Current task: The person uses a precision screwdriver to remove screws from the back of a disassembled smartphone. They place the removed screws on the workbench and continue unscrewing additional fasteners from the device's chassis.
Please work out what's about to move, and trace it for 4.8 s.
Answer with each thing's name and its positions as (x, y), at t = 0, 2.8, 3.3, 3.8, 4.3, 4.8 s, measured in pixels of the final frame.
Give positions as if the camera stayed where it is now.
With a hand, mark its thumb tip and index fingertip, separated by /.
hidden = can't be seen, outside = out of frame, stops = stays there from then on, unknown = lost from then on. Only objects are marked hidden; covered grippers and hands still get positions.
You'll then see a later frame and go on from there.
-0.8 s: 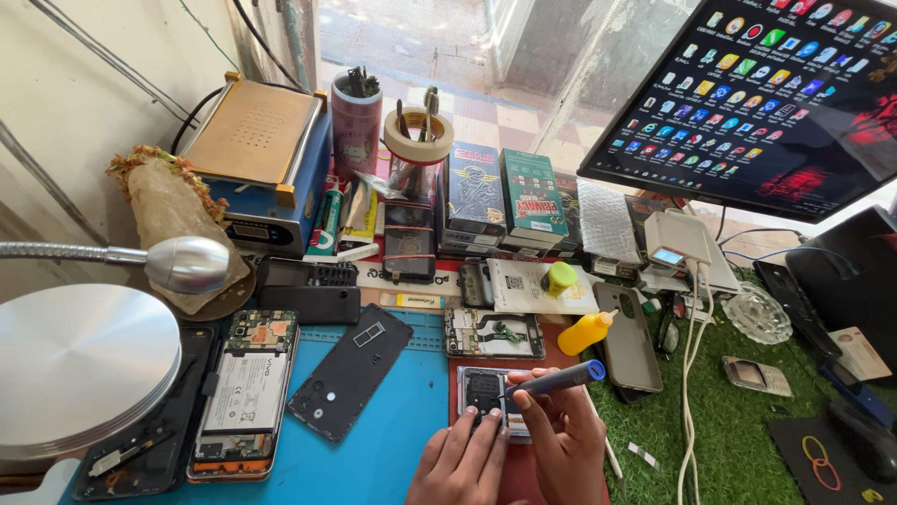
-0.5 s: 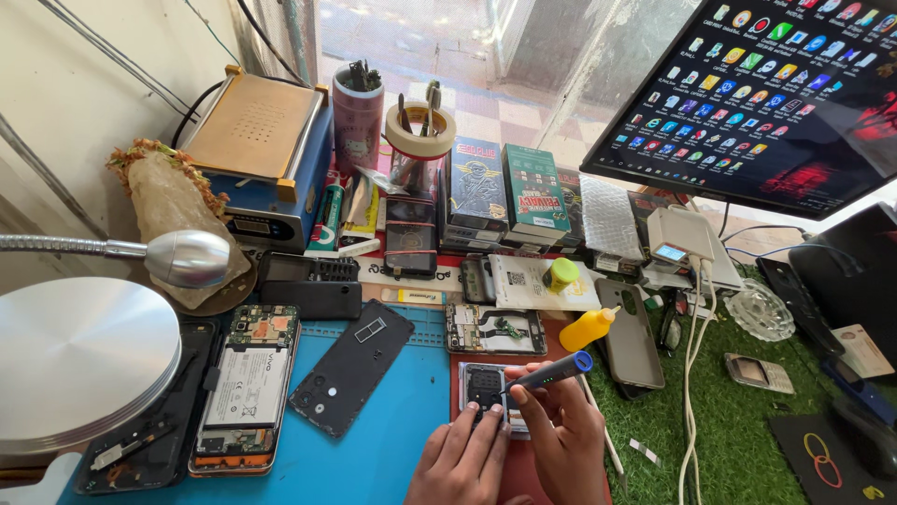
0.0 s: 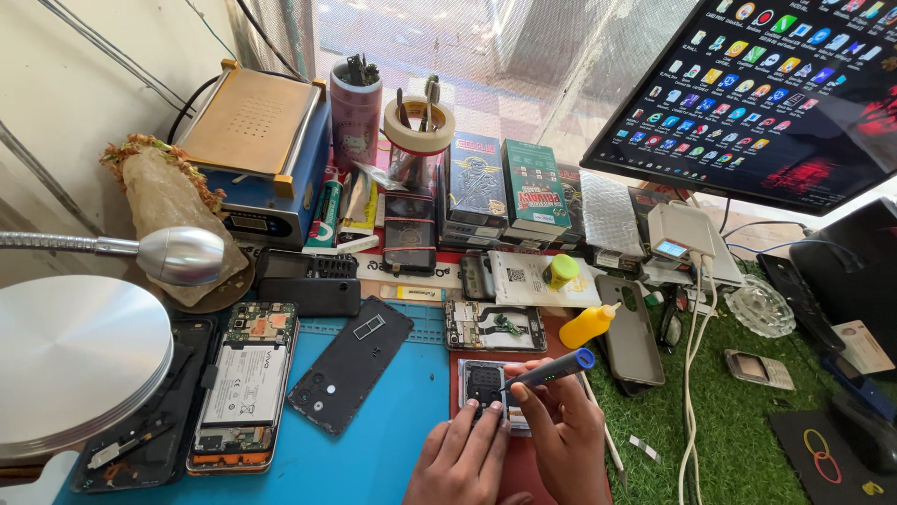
silver electric screwdriver with green lights: hidden (496, 346) (609, 404) (596, 410) stops
right hand: (520, 390)/(528, 365) (462, 359)/(469, 339) (587, 414)/(591, 391) (584, 423)/(582, 397) stops

